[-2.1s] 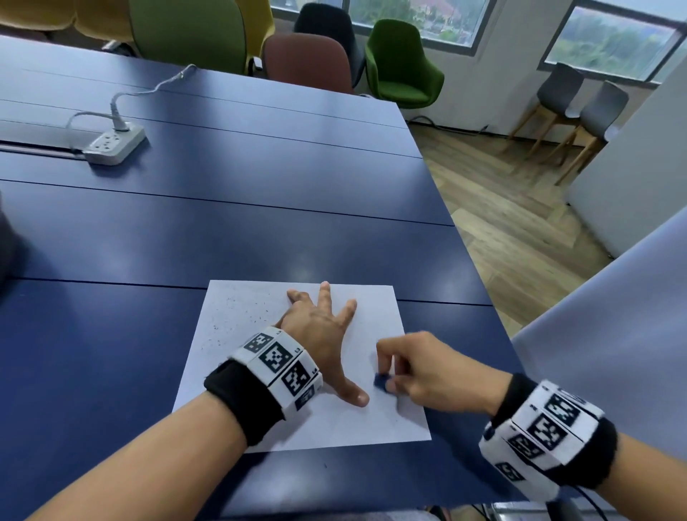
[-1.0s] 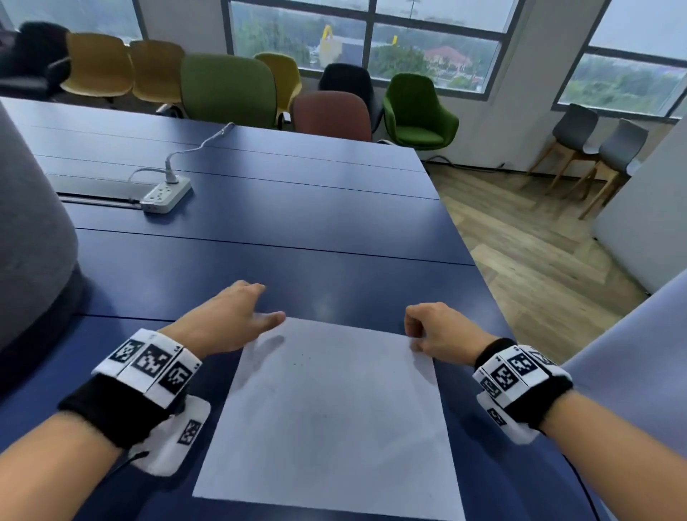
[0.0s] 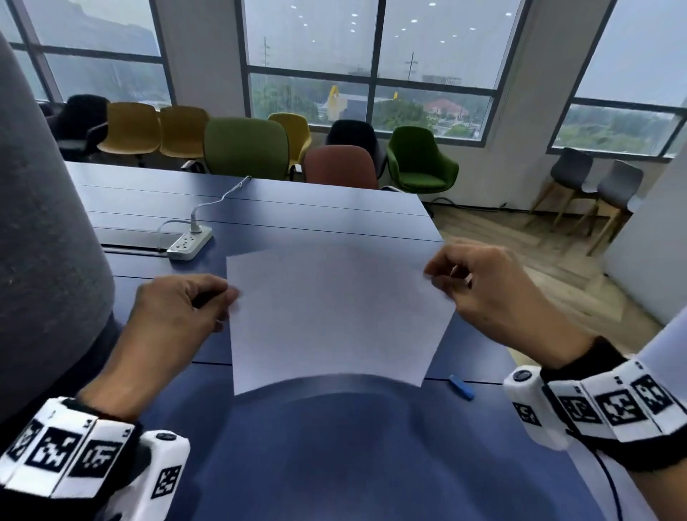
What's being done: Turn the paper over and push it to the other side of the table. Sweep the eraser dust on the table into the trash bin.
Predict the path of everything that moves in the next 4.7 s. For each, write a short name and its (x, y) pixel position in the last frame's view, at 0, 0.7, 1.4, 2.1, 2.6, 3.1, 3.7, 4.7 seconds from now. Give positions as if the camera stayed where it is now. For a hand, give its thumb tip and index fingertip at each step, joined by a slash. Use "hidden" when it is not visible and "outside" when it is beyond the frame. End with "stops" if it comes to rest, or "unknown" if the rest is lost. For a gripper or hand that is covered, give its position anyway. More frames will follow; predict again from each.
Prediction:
white sheet of paper: (335, 314) (349, 305) (357, 316) (369, 316) stops
blue eraser: (462, 388) (462, 388) (412, 317) (418, 327) stops
left hand: (237, 292)/(250, 287) (259, 266)/(260, 277) (301, 282)/(299, 282) (214, 381)/(186, 359) (344, 420)/(307, 369) (251, 401)/(211, 365) (394, 439)/(353, 388) (295, 410)/(249, 383)
right hand: (434, 282)/(426, 280) (451, 353)/(463, 348) (415, 321)/(416, 322) (464, 415)/(462, 399) (451, 507)/(474, 442) (422, 497)/(470, 470) (420, 496)/(470, 457) (431, 502)/(460, 444)

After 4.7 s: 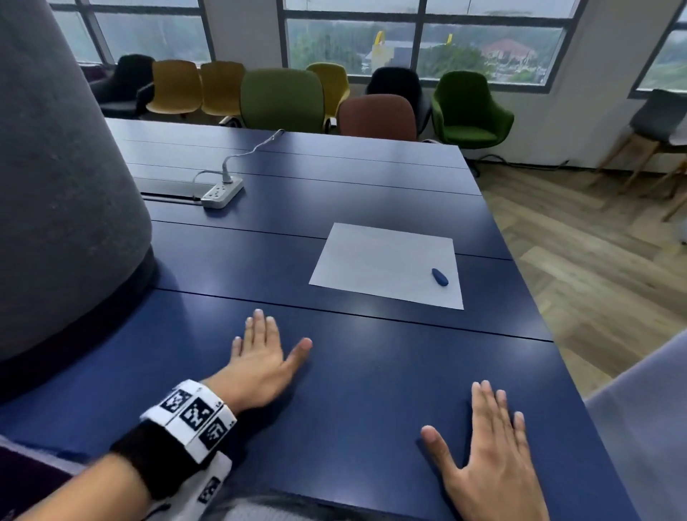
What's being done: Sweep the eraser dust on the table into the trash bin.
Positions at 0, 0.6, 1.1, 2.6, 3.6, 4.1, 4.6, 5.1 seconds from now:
left hand: (307, 341)/(268, 317) (520, 401)/(463, 354) (283, 401)/(226, 375) (313, 356)/(301, 320) (342, 371)/(316, 325) (331, 378)/(311, 338) (345, 398)/(326, 349) (364, 402)/(336, 350)
right hand: (426, 429)/(468, 387) (481, 425)/(507, 382) (507, 430)/(508, 388) (367, 422)/(395, 358) (330, 395)/(365, 341) (436, 402)/(464, 348) (482, 431)/(501, 368) (502, 449)/(521, 384)

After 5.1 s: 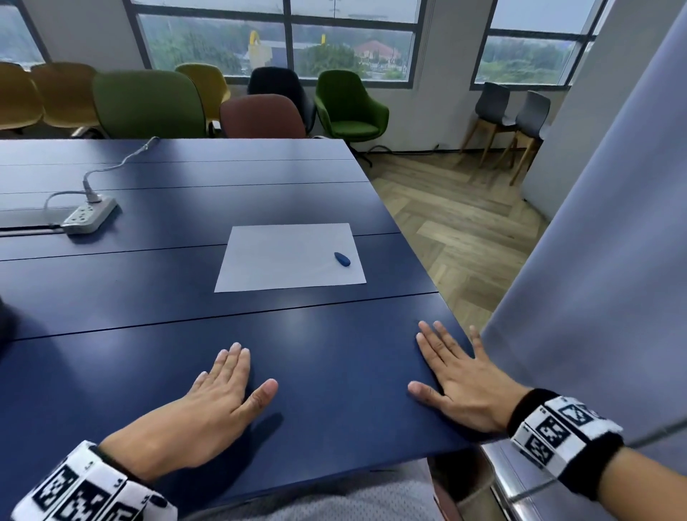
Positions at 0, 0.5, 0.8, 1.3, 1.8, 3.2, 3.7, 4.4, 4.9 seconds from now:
brown trash bin: hidden hidden hidden hidden hidden (461, 436) (468, 416) (507, 361) (526, 365)
left hand: (274, 378)/(252, 347) (278, 377)/(250, 348) (273, 374)/(248, 344) (287, 376)/(267, 342) (328, 360)/(303, 324) (413, 348)/(388, 302) (400, 369)/(389, 288) (414, 338)/(368, 306) (558, 361)/(508, 338)
right hand: (410, 387)/(418, 332) (380, 419)/(388, 358) (302, 497)/(308, 439) (356, 513)/(356, 439) (381, 461)/(381, 403) (475, 451)/(480, 456) (467, 440)/(477, 437) (557, 365)/(573, 363) (572, 371)/(595, 370)

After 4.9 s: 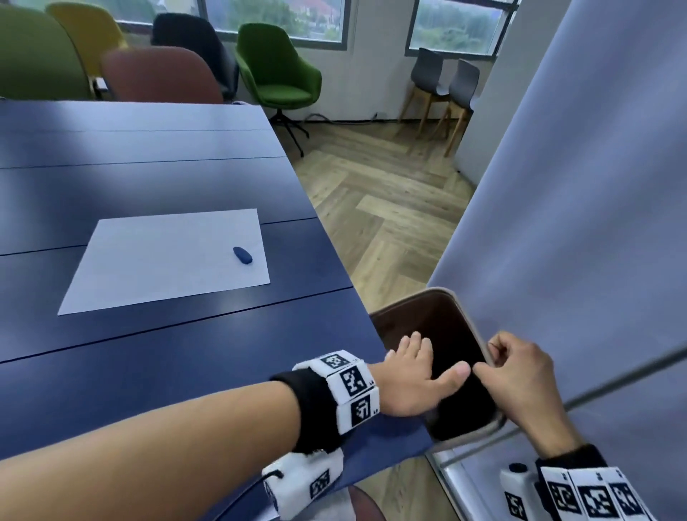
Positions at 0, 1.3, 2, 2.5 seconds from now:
brown trash bin: (438, 365) (434, 386) (431, 386) (432, 396)
left hand: (464, 367)/(421, 337) (459, 407)/(389, 357) (400, 385)/(340, 337) (335, 380)/(320, 314)
right hand: (482, 368)/(502, 369) (482, 377)/(501, 378) (472, 375)/(494, 379) (475, 403)/(484, 396)

